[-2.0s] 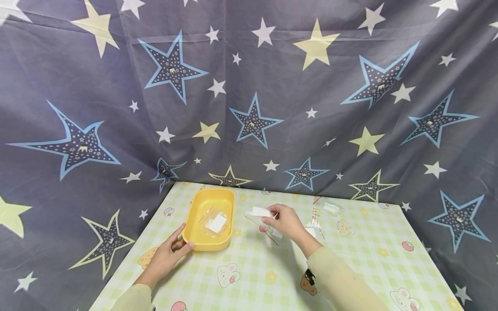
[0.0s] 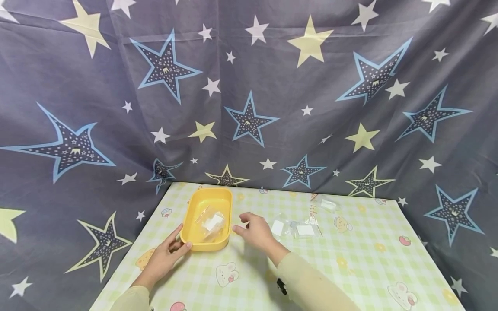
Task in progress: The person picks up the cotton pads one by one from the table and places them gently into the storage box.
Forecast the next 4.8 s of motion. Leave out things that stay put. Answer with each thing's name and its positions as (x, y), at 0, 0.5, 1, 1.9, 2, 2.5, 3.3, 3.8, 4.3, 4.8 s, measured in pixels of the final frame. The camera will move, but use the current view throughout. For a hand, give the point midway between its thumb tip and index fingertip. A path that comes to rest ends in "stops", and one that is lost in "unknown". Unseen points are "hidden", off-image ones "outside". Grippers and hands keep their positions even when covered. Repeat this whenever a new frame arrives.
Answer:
right hand: (231, 220) (279, 218) (314, 212) (302, 219) (302, 220) (303, 222) (302, 225) stops

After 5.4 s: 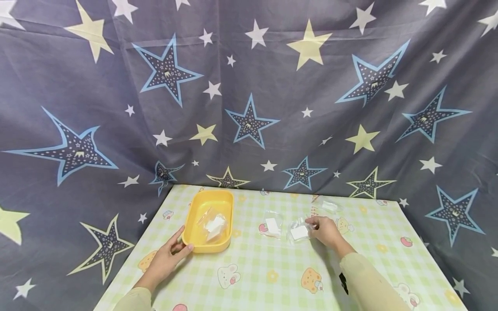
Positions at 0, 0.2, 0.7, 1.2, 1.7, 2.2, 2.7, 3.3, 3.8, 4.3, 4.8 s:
white cotton pad in clear bag: (299, 232) (299, 232) (298, 228) (293, 225) (275, 222) (256, 216) (238, 213) (224, 211) (213, 212) (203, 238) (203, 238)
right hand: (300, 227) (300, 228) (299, 223) (293, 219) (278, 215) (258, 210) (240, 206) (226, 206) (214, 209) (227, 223) (245, 223)

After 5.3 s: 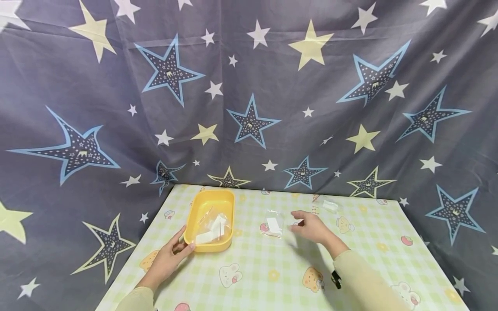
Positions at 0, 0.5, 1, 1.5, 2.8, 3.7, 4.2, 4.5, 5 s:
white cotton pad in clear bag: (331, 206) (331, 206) (331, 206) (331, 203) (324, 212) (320, 221) (322, 222) (321, 220) (321, 216)
right hand: (284, 219) (314, 211) (320, 214) (322, 216) (317, 228) (318, 226) (321, 225) (322, 222) (322, 219)

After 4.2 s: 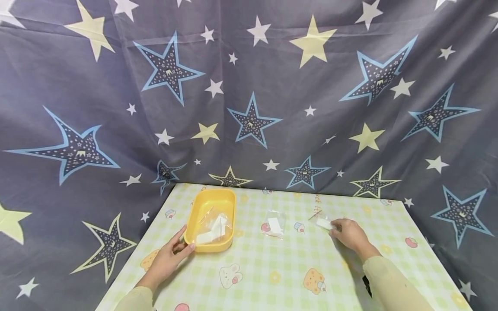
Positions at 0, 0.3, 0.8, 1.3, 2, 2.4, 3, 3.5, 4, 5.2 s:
white cotton pad in clear bag: (324, 223) (323, 221) (323, 217) (319, 212) (311, 207) (305, 204) (295, 200) (282, 196) (269, 195) (251, 206)
right hand: (323, 226) (324, 223) (324, 220) (320, 215) (312, 210) (307, 206) (297, 203) (284, 201) (270, 200) (252, 211)

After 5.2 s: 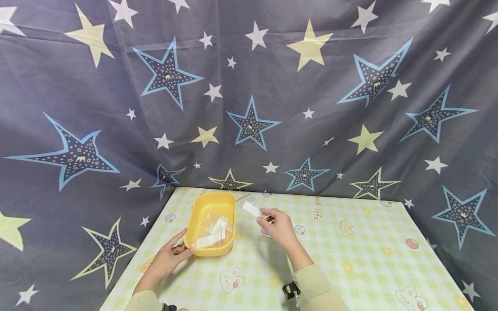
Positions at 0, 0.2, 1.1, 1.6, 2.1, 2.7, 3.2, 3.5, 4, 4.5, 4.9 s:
white cotton pad in clear bag: (251, 208) (248, 211) (228, 222) (220, 229) stops
right hand: (252, 214) (249, 216) (231, 225) (223, 230) (216, 234) (215, 237) (216, 237) (217, 237) (218, 236) (227, 234) (235, 231)

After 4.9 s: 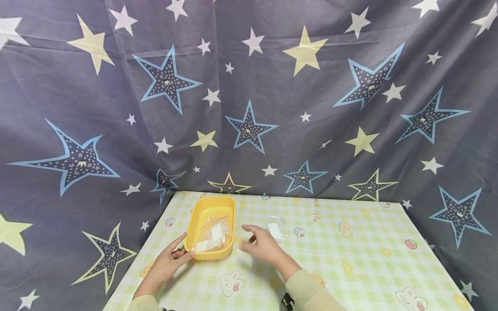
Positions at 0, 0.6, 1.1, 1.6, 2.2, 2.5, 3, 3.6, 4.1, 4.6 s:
right hand: (235, 234) (253, 229) (263, 228) (266, 228) (262, 227) (262, 227) (261, 228) (262, 230) (263, 232) (264, 233)

